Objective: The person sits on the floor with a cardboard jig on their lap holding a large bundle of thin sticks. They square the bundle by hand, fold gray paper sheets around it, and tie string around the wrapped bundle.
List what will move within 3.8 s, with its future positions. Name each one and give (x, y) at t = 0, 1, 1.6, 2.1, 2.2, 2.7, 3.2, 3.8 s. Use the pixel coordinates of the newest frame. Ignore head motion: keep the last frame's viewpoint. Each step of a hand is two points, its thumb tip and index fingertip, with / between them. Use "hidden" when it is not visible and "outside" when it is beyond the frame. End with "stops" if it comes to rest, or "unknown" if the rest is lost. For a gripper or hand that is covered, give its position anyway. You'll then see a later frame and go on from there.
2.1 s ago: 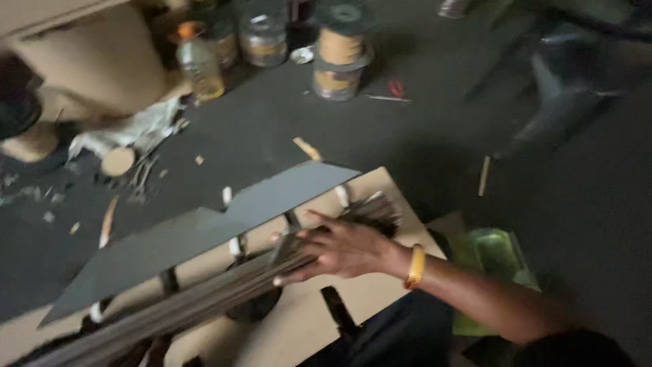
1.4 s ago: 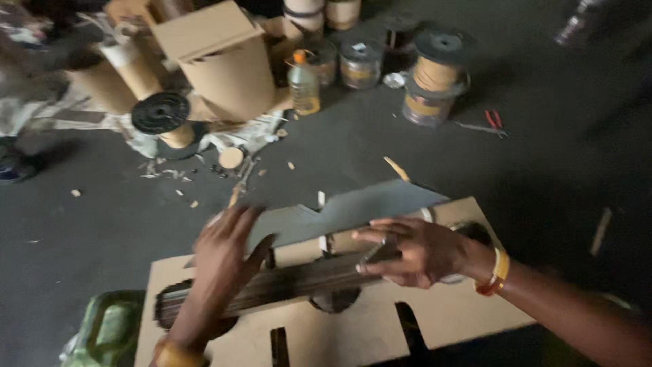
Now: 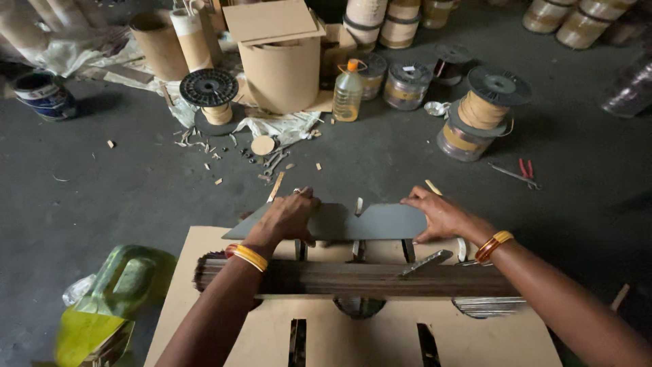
stack of gray notched sheets: (359, 223) (376, 165) (375, 192) (381, 187) (387, 177) (414, 134) (425, 213) outside
left hand: (315, 247)/(320, 206) (316, 191)/(318, 131) (326, 215)/(330, 172) (327, 208)/(337, 160) (327, 194)/(338, 144) (389, 249)/(313, 194) (441, 338)/(328, 255) outside/(346, 344)
right hand: (406, 249)/(389, 198) (457, 177)/(443, 112) (442, 216)/(418, 158) (444, 215)/(427, 153) (455, 201)/(441, 135) (503, 165)/(595, 79) (427, 231)/(401, 234) outside

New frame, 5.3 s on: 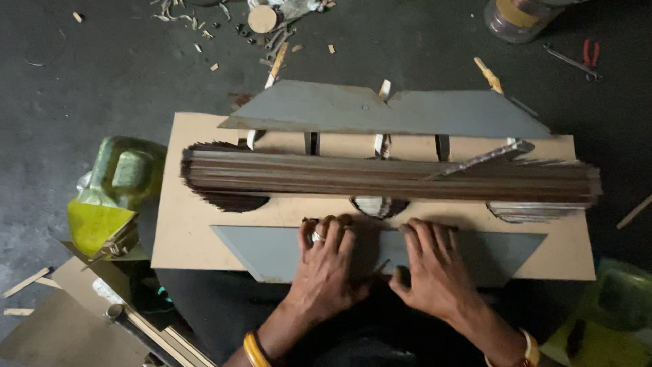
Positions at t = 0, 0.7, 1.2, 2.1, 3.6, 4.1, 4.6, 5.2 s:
gray notched sheet: hidden (371, 233) (357, 187) (357, 187) (358, 198) (310, 169) (347, 177) (367, 190)
left hand: (371, 286)/(352, 225) (209, 233)/(222, 216) (171, 180)/(174, 174) (164, 174)/(161, 171) (210, 193)/(194, 186) (234, 178)/(211, 170) (225, 177)/(227, 157) (239, 191)/(218, 176)
right hand: (391, 275)/(407, 226) (439, 268)/(434, 247) (405, 220)/(414, 210) (416, 235)/(418, 216) (420, 234)/(424, 218) unknown

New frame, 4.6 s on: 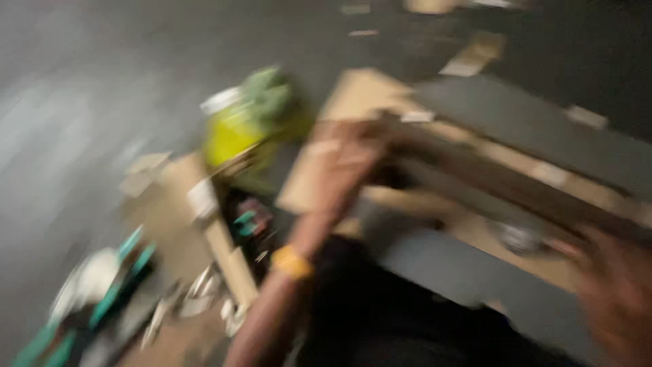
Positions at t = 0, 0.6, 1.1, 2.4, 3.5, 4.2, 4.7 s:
gray notched sheet: (499, 209) (521, 233) (551, 234) (549, 234) (538, 240) hidden hidden
left hand: (360, 154)/(373, 135) (375, 175)/(370, 154) (514, 228)/(516, 218) (501, 224)/(509, 214) (397, 176)/(402, 174) (427, 222)/(446, 208) (471, 316)/(476, 251)
right hand: (560, 263)/(586, 247) (582, 269)/(608, 274) outside outside outside (609, 314)/(629, 302) (508, 327)/(550, 285)

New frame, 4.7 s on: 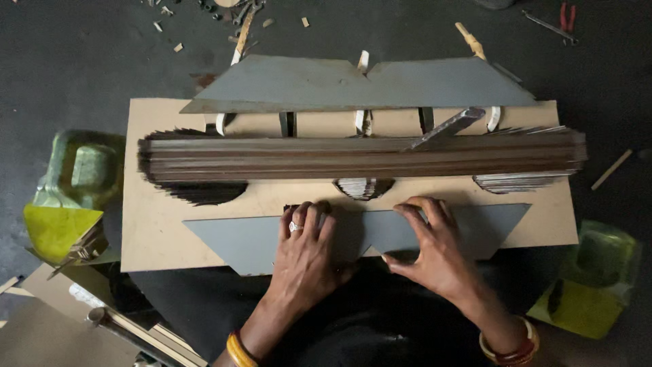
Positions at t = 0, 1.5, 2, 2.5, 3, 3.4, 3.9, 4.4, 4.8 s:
gray notched sheet: (367, 228) (390, 183) (384, 186) (369, 186) (371, 185) (370, 175) (373, 177) (371, 182) (371, 183)
left hand: (355, 270)/(332, 214) (359, 187)/(388, 162) (361, 195)/(374, 175) (346, 196)/(353, 177) (348, 199)/(357, 179) (343, 191)/(348, 180) (253, 184)/(265, 176) (242, 198)/(252, 182) (238, 201)/(246, 187)
right hand: (388, 260)/(398, 208) (577, 174)/(571, 171) (579, 179)/(583, 173) (557, 185)/(566, 185) (551, 181)/(559, 182) (548, 176)/(557, 179) (550, 177)/(548, 182) (536, 182)/(532, 191) (530, 185)/(527, 188)

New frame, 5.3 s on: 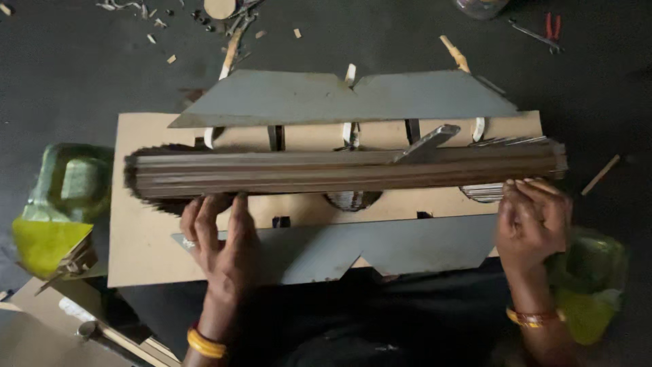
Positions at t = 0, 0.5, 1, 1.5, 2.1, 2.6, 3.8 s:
gray notched sheet: hidden (355, 239) (374, 232) (342, 215) (339, 183) (347, 181) (347, 182)
left hand: (243, 212)/(245, 196) (351, 276)/(325, 225) (326, 263)/(341, 241) (145, 214)/(146, 205) (135, 190)/(125, 187) (130, 195)/(123, 194) (124, 199)/(122, 190)
right hand: (510, 190)/(505, 186) (379, 264)/(390, 214) (408, 263)/(417, 234) (407, 245)/(408, 223) (390, 230)/(394, 210) (388, 211)/(398, 196) (384, 207)/(385, 183)

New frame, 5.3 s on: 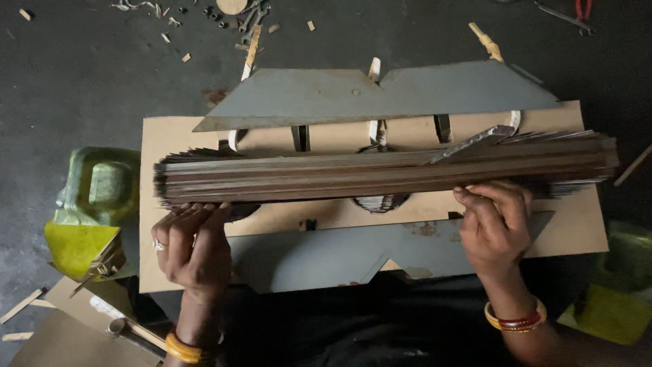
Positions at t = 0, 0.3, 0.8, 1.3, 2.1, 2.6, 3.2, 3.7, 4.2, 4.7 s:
gray notched sheet: hidden hidden hidden hidden hidden (386, 239) (382, 240) (381, 238) (370, 244) (400, 233)
left hand: (222, 208)/(225, 205) (229, 208)/(230, 205) (227, 211)/(232, 205) (225, 207)/(232, 201) (232, 207)/(237, 196) (368, 280)/(342, 223) (366, 281)/(340, 226) (366, 284)/(343, 222) (330, 268)/(338, 251) (345, 235)/(364, 208)
right hand: (462, 189)/(461, 194) (462, 189)/(463, 197) (464, 194)/(464, 202) (487, 191)/(489, 190) (473, 215)/(475, 203) (404, 274)/(412, 217) (401, 274)/(411, 220) (401, 274)/(411, 217) (399, 269)/(411, 245) (587, 207)/(573, 198)

